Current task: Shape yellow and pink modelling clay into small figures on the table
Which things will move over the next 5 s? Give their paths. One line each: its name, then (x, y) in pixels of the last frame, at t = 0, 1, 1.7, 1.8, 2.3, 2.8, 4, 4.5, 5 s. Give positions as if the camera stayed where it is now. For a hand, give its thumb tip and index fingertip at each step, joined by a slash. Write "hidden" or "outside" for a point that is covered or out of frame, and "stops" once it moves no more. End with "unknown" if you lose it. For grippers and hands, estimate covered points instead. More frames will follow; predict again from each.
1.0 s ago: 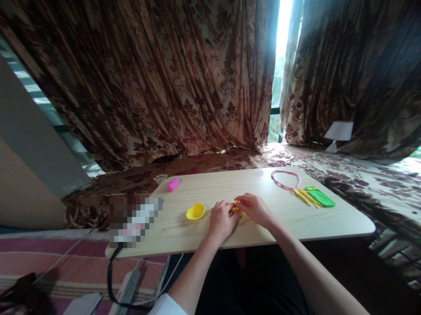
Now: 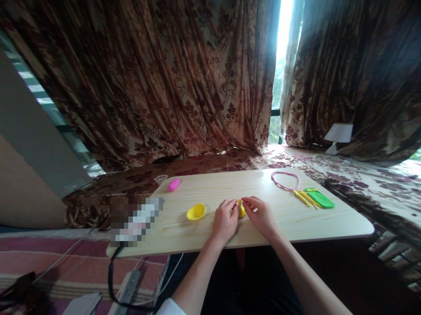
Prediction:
left hand: (238, 206)/(242, 200) (241, 201)/(243, 201) (241, 209)/(241, 209) (241, 210)/(242, 209) (241, 211)/(242, 211) (240, 211)/(242, 209) (241, 212)/(243, 212) stops

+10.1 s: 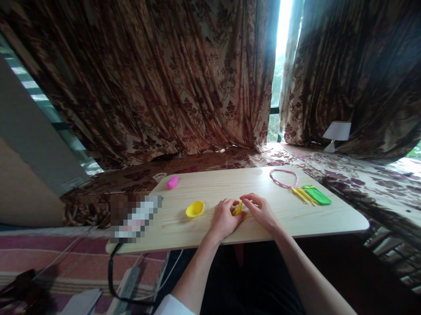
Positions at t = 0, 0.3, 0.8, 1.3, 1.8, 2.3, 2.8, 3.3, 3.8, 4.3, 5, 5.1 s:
yellow clay stem with flared base: (239, 208) (240, 211) (240, 213) (239, 212) (232, 200) stops
yellow clay bowl-shaped cap: (195, 209) (195, 209) (195, 209) (195, 209) (196, 208) (233, 211) (227, 219) (236, 228) (239, 230) (240, 234) (239, 240) (239, 241)
left hand: (243, 212)/(240, 205) (238, 215)/(240, 211) (235, 215)/(237, 212) (204, 205)/(206, 201) (195, 202)/(194, 201) (223, 205)/(222, 202) (218, 214)/(224, 207) (234, 234)/(239, 220) (233, 235)/(238, 222) (232, 232)/(239, 222) (231, 229)/(240, 232) (230, 230)/(239, 231)
right hand: (245, 199)/(240, 200) (242, 204)/(239, 204) (243, 205)/(240, 208) (248, 204)/(241, 200) (236, 201)/(234, 200) (234, 210)/(231, 204) (243, 235)/(235, 204) (245, 225)/(241, 202) (249, 226)/(242, 204) (249, 231)/(241, 207) (245, 240)/(237, 213) (245, 241)/(236, 213)

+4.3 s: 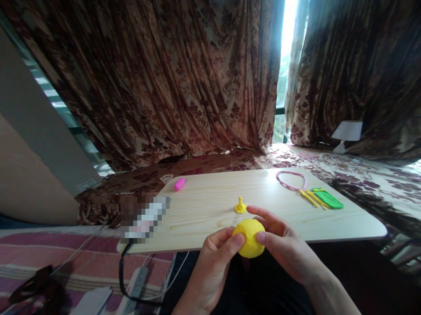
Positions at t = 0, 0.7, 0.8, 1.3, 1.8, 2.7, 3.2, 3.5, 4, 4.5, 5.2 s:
yellow clay bowl-shaped cap: (249, 238) (249, 244) (248, 245) (248, 241) (252, 244) (252, 246) (253, 248) (252, 240) (253, 248) stops
left hand: (242, 236)/(248, 226) (240, 233)/(249, 236) (239, 233)/(248, 235) (254, 246)/(253, 243) (250, 242)/(254, 245) (250, 243)/(254, 247) (250, 243)/(254, 250) (246, 242)/(251, 240) (247, 246)/(254, 239) (247, 243)/(256, 239) (248, 240)/(258, 238)
right hand: (258, 236)/(249, 210) (255, 244)/(245, 216) (255, 245)/(245, 217) (256, 236)/(247, 219) (254, 232)/(252, 239) (255, 227)/(251, 238) (256, 228)/(253, 238) (260, 222)/(256, 239) (257, 229)/(258, 245) (258, 226)/(261, 245) (257, 231)/(256, 245)

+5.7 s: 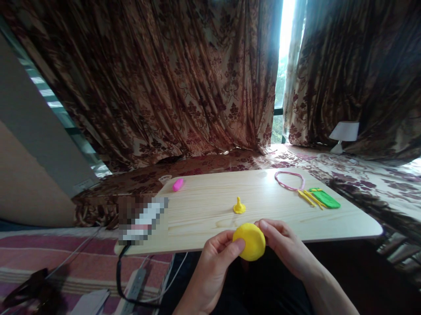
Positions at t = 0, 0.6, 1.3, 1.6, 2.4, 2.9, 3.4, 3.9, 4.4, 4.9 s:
left hand: (246, 241)/(251, 234) (246, 238)/(248, 231) (246, 240)/(246, 234) (246, 237)/(249, 234) (245, 244)/(246, 238) (245, 239)/(248, 239) (244, 239)/(248, 234) (248, 243)/(248, 243) (246, 239)/(250, 244) (244, 235)/(244, 229)
right hand: (259, 224)/(257, 244) (255, 232)/(254, 237) (256, 224)/(251, 235) (255, 237)/(255, 245) (256, 230)/(251, 236) (254, 234)/(254, 247) (257, 230)/(256, 241) (254, 234)/(254, 245) (253, 233)/(252, 242) (255, 229)/(253, 239)

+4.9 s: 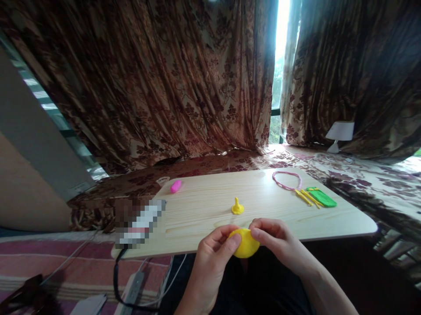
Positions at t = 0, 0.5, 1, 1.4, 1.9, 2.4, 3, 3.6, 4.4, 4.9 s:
yellow clay bowl-shaped cap: (245, 242) (246, 246) (248, 246) (248, 246) (251, 247) (251, 250) (250, 244) (247, 242) stops
left hand: (242, 235)/(242, 230) (242, 237)/(244, 231) (245, 241)/(249, 240) (244, 242)/(246, 239) (245, 245)/(251, 238) (244, 245)/(250, 234) (242, 241)/(247, 230) (242, 243)/(248, 234) (246, 242)/(254, 231) (245, 242)/(251, 228)
right hand: (253, 229)/(250, 239) (252, 235)/(252, 245) (254, 231)/(257, 247) (253, 235)/(251, 243) (254, 234)/(254, 243) (255, 238)/(256, 246) (258, 223)/(255, 241) (255, 229)/(253, 239) (256, 237)/(252, 245) (252, 228)/(251, 245)

